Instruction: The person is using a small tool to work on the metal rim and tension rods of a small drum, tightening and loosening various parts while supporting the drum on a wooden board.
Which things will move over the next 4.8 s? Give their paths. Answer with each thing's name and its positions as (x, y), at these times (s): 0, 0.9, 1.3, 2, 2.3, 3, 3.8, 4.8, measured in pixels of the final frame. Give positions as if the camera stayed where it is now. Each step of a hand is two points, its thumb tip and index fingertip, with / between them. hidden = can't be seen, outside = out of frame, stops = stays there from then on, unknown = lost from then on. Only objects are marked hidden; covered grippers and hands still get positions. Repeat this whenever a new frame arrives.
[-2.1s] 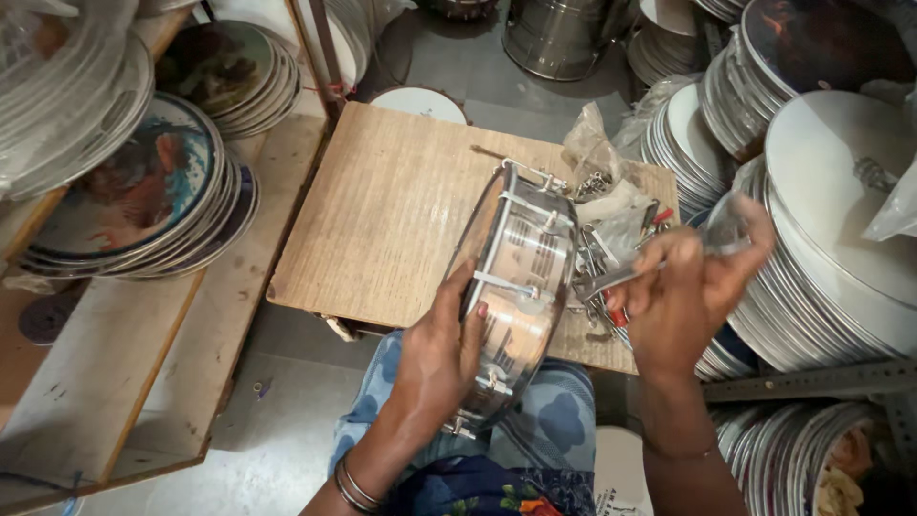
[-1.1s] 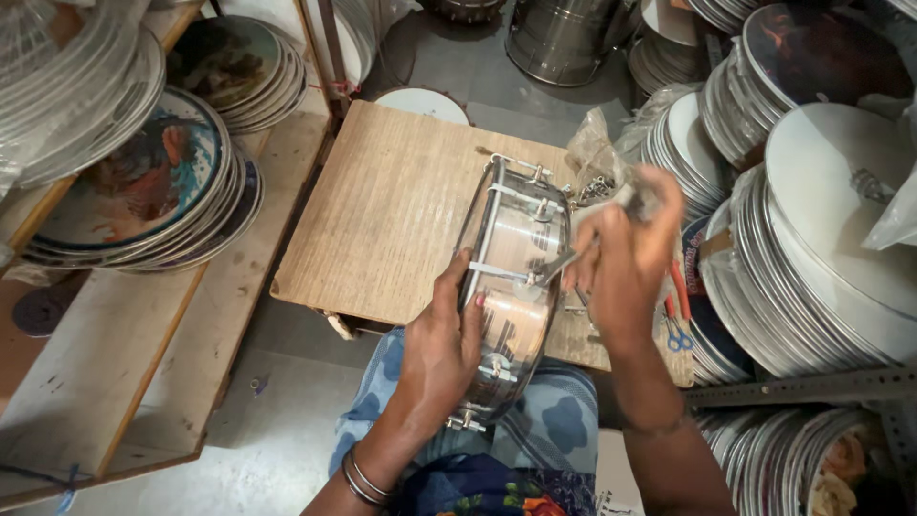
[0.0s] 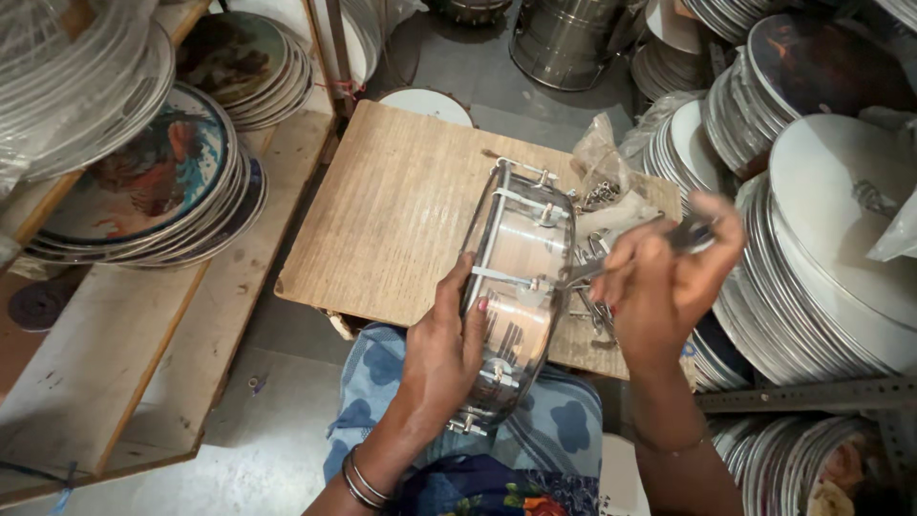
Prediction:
small steel wrench: (630, 257) (593, 256) (631, 261) (644, 281) (613, 370) (570, 326) (618, 292) (612, 281)
left hand: (481, 304)/(462, 257) (479, 302)/(461, 257) (480, 305)/(461, 260) (484, 298)/(461, 254) (490, 266)/(470, 225) (486, 250)/(467, 209) (488, 303)/(468, 257) (483, 312)/(464, 265)
right hand: (658, 232)/(689, 198) (596, 231)/(617, 200) (669, 239)/(695, 210) (676, 263)/(703, 224) (610, 369)/(660, 342) (564, 325)/(585, 290) (626, 282)/(670, 262) (624, 258)/(652, 232)

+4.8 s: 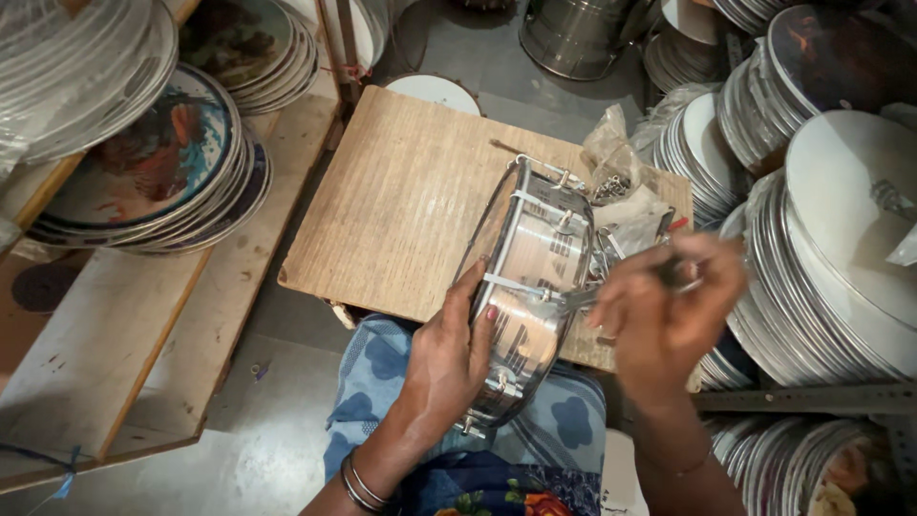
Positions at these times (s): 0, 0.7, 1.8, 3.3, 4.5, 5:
small steel wrench: (628, 284) (604, 274) (639, 285) (626, 282) (619, 268) (603, 242)
left hand: (490, 311)/(471, 262) (490, 319)/(478, 269) (500, 316)/(489, 268) (500, 319)/(488, 267) (510, 319)/(493, 272) (509, 315)/(497, 267)
right hand: (641, 260)/(673, 234) (613, 250)/(640, 228) (642, 262)/(676, 238) (633, 260)/(658, 232) (626, 241)/(666, 193) (606, 206)/(623, 162)

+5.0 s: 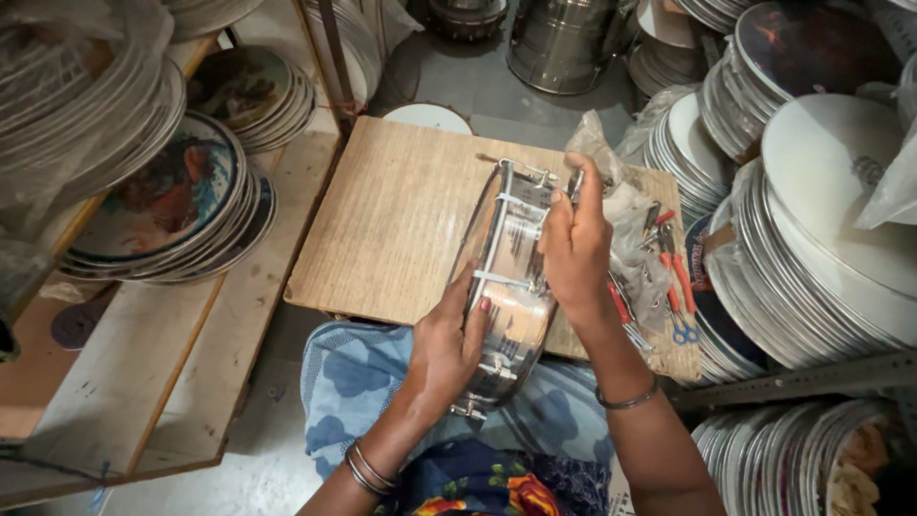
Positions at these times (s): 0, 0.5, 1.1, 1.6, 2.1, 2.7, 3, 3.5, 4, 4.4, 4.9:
small metal drum: (504, 287) (494, 293) (491, 294) (487, 300) (486, 301) (491, 295) stops
small steel wrench: (559, 229) (573, 235) (560, 288) (564, 286) (563, 263) (551, 234) (554, 244) (578, 254) (575, 295) (563, 254) (587, 278)
left hand: (482, 301)/(469, 261) (469, 303)/(455, 264) (468, 311)/(454, 270) (470, 312)/(454, 273) (470, 312)/(455, 274) (467, 309)/(450, 269) (471, 316)/(456, 275) (476, 317)/(458, 269) (483, 317)/(466, 266) (477, 322)/(461, 272) (480, 318)/(460, 272)
right hand: (557, 197)/(568, 158) (588, 192)/(603, 150) (569, 278)/(595, 262) (575, 271)/(597, 253) (575, 229)/(586, 200) (556, 189)/(558, 163) (554, 199)/(553, 175) (593, 207)/(597, 180) (592, 279)/(617, 268) (569, 215)/(576, 183) (613, 238)/(632, 221)

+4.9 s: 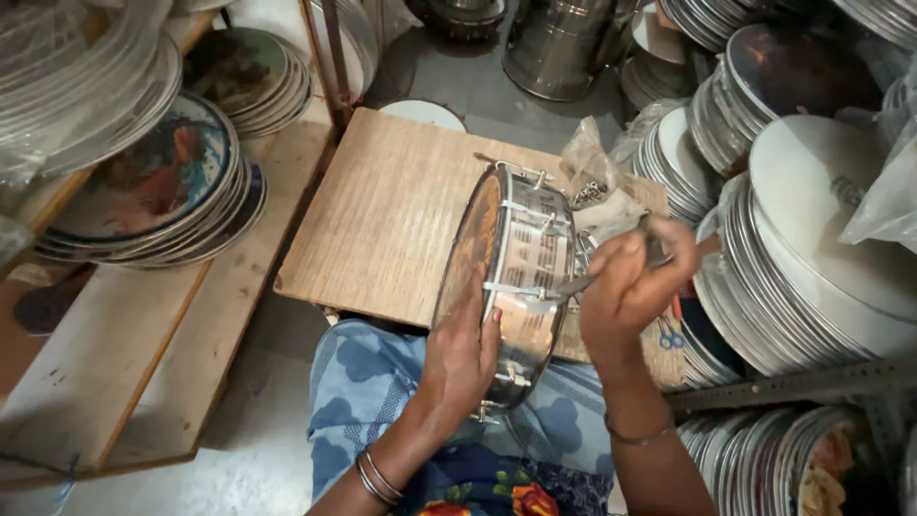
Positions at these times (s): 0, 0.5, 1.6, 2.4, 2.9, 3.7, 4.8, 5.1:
small metal drum: (507, 290) (510, 282) (505, 309) (506, 288) (497, 293) (505, 281) (505, 294) (506, 284)
small steel wrench: (605, 277) (588, 286) (597, 237) (587, 281) (567, 244) (586, 302) (611, 304) (598, 320)
left hand: (491, 312)/(474, 265) (491, 305)/(474, 262) (487, 315)/(468, 268) (484, 312)/(467, 268) (488, 321)/(471, 274) (490, 325)/(475, 277) (495, 336)/(479, 283) (494, 333)/(478, 282)
right hand: (633, 239)/(655, 222) (605, 270)/(629, 264) (625, 185)/(641, 156) (596, 258)/(623, 244) (565, 198)/(568, 175) (610, 281)/(633, 277) (650, 279)/(667, 271) (624, 315)/(651, 310)

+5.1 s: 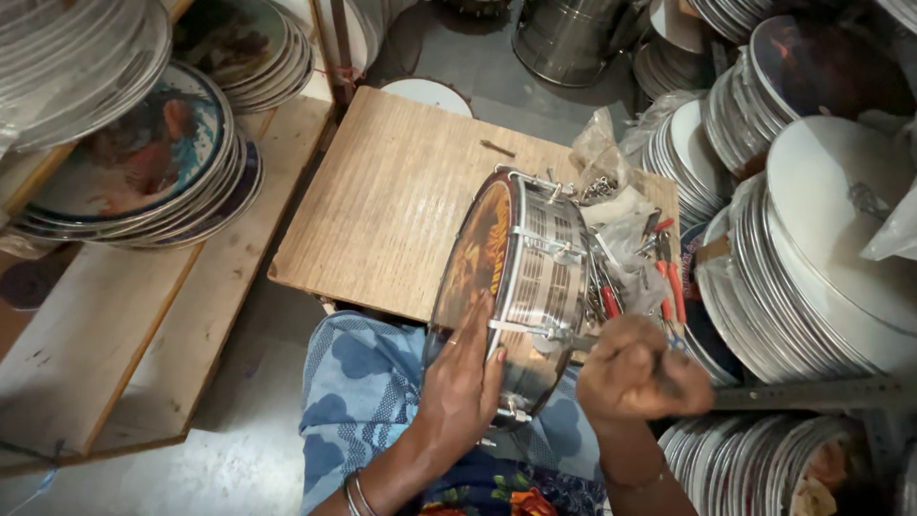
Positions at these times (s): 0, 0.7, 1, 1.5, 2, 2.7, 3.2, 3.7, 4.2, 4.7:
small metal drum: (510, 301) (516, 290) (514, 302) (513, 324) (506, 346) (507, 336) (509, 254) (514, 259) (524, 271) (520, 269)
small steel wrench: (609, 348) (608, 335) (598, 294) (653, 298) (586, 319) (591, 294) (570, 253) (562, 272) (650, 296) (627, 277)
left hand: (495, 353)/(479, 298) (496, 353)/(480, 296) (493, 352)/(479, 295) (491, 354)/(476, 297) (484, 407)/(469, 352) (492, 387)/(475, 336) (483, 319)/(470, 279) (485, 276)/(462, 214) (534, 266)/(528, 249) (532, 271)/(521, 258)
right hand: (637, 345)/(667, 342) (624, 311)/(651, 318) (605, 261)/(626, 237) (688, 244)/(695, 216) (548, 316)/(552, 291) (555, 283)/(556, 264) (539, 240)/(542, 225) (531, 254)/(533, 242) (678, 240)/(664, 222) (688, 233)/(674, 220)

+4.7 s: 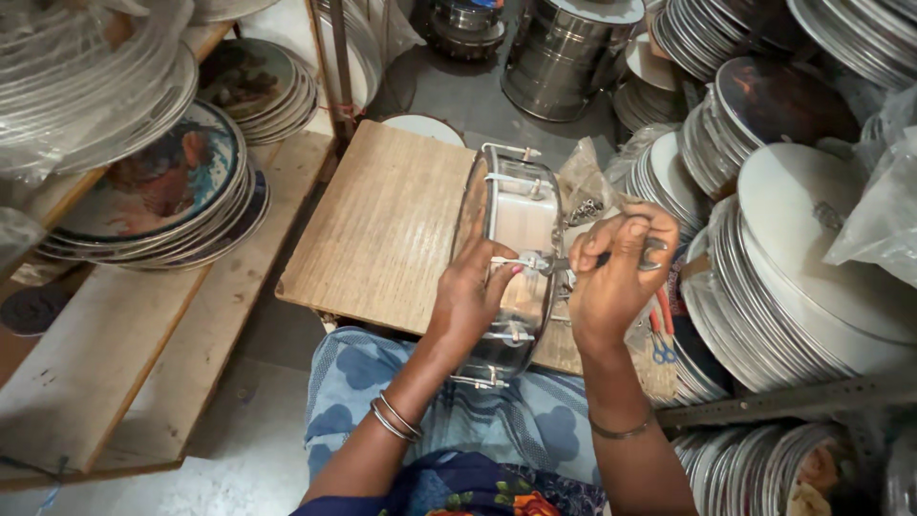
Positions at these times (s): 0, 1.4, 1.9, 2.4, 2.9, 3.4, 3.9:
small steel wrench: (598, 262) (576, 254) (557, 296) (586, 287) (546, 252) (542, 313) (580, 258)
left hand: (516, 266)/(506, 256) (483, 281)/(469, 245) (478, 286)/(461, 246) (473, 277)/(451, 236) stops
right hand: (644, 221)/(634, 212) (595, 230)/(604, 212) (553, 300)/(572, 290) (607, 269)/(637, 253) (562, 219)/(573, 194) (534, 309)/(536, 303) (597, 236)/(623, 207)

